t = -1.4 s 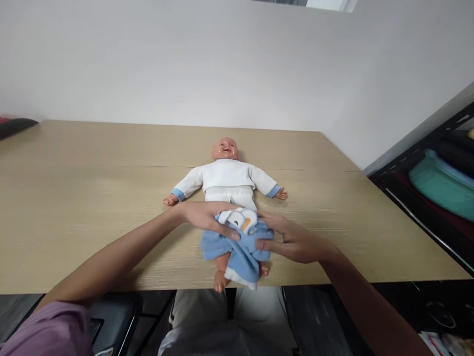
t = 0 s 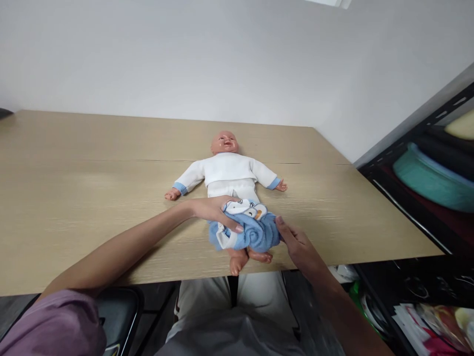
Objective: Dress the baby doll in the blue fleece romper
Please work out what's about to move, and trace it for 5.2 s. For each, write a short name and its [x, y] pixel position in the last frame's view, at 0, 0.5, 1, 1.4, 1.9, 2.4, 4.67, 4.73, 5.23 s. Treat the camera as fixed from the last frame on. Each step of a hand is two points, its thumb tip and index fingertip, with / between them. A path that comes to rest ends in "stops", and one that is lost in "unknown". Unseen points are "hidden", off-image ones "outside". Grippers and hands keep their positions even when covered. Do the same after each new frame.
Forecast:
blue fleece romper: [245, 226] [249, 224] [251, 232] [249, 237] [256, 227] [251, 224] [251, 211] [249, 213] [244, 206]
left hand: [243, 235]/[250, 219] [256, 239]/[262, 221] [247, 230]/[255, 217] [245, 236]/[255, 227] [257, 222]/[263, 199] [252, 226]/[261, 215] [247, 219]/[242, 197] [241, 222]/[236, 200] [231, 193]/[227, 195]
right hand: [275, 215]/[258, 229] [250, 228]/[248, 225] [260, 235]/[258, 224] [262, 241]/[254, 232] [273, 239]/[266, 241] [268, 222]/[263, 220] [271, 189]/[265, 195] [270, 191]/[265, 195] [253, 172]/[254, 181]

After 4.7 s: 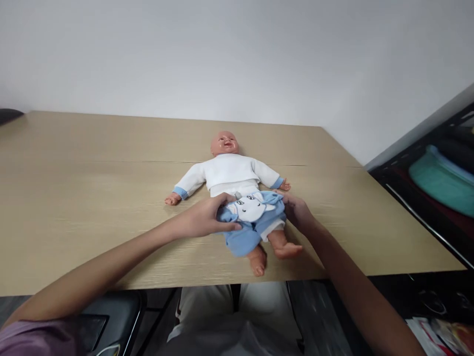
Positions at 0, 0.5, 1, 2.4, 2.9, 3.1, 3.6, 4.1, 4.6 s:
blue fleece romper: [251, 220] [247, 212] [241, 204] [243, 204] [242, 198] [243, 203] [239, 210] [238, 208] [238, 206]
left hand: [243, 229]/[238, 205] [233, 199]/[229, 199] [218, 187]/[214, 190] [217, 183]/[228, 191] [214, 185]/[216, 180] [215, 181]/[220, 178] [210, 187]/[205, 184] [222, 188]/[217, 180] [220, 173]/[217, 178]
right hand: [274, 196]/[268, 200] [256, 176]/[257, 184] [251, 173]/[254, 179] [265, 181]/[245, 190] unknown

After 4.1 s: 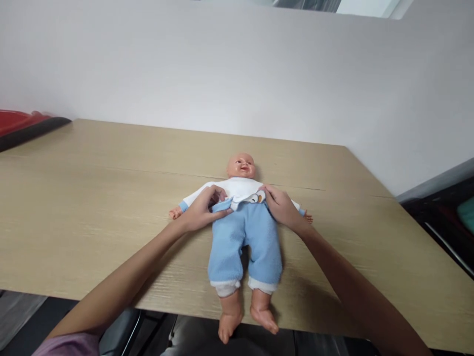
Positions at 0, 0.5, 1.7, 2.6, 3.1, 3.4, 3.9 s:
blue fleece romper: [245, 234] [245, 231] [236, 229] [235, 231] stops
left hand: [230, 211]/[226, 200] [230, 194]/[226, 198] [210, 208]/[210, 203] [215, 178]/[210, 179] [214, 201]/[204, 197] [203, 209]/[204, 202] [193, 196]/[189, 190]
right hand: [260, 189]/[259, 200] [252, 191]/[250, 189] [217, 181]/[201, 176] [217, 174]/[217, 187] [214, 182]/[216, 181] [230, 175]/[229, 175] [242, 196]/[245, 194]

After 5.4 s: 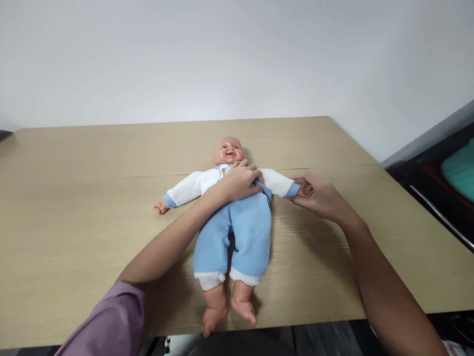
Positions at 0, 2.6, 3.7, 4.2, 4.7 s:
baby doll in a white shirt: [236, 203] [227, 205] [224, 202] stops
left hand: [262, 188]/[261, 183] [240, 167]/[245, 168] [197, 201]/[200, 202] [197, 191]/[197, 196] [226, 183]/[224, 168]
right hand: [291, 196]/[290, 183] [245, 167]/[243, 173] [250, 199]/[253, 201] [258, 190]/[262, 189] [281, 173]/[285, 160]

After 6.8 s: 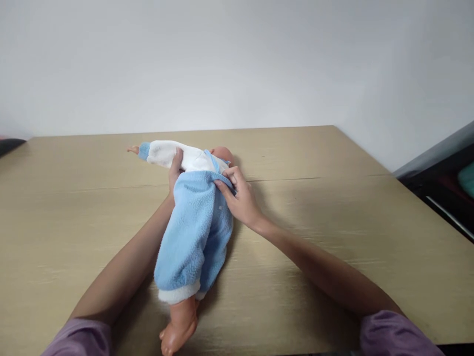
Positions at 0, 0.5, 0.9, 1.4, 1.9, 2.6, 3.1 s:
blue fleece romper: [196, 225] [194, 227] [199, 224] [196, 225] [197, 226] [204, 232] [201, 230]
right hand: [215, 180]/[223, 181] [227, 213]/[229, 199] [234, 199]/[234, 196] [231, 206]/[230, 207] [231, 209]/[233, 210] [235, 205]/[229, 205] [237, 203]/[236, 197]

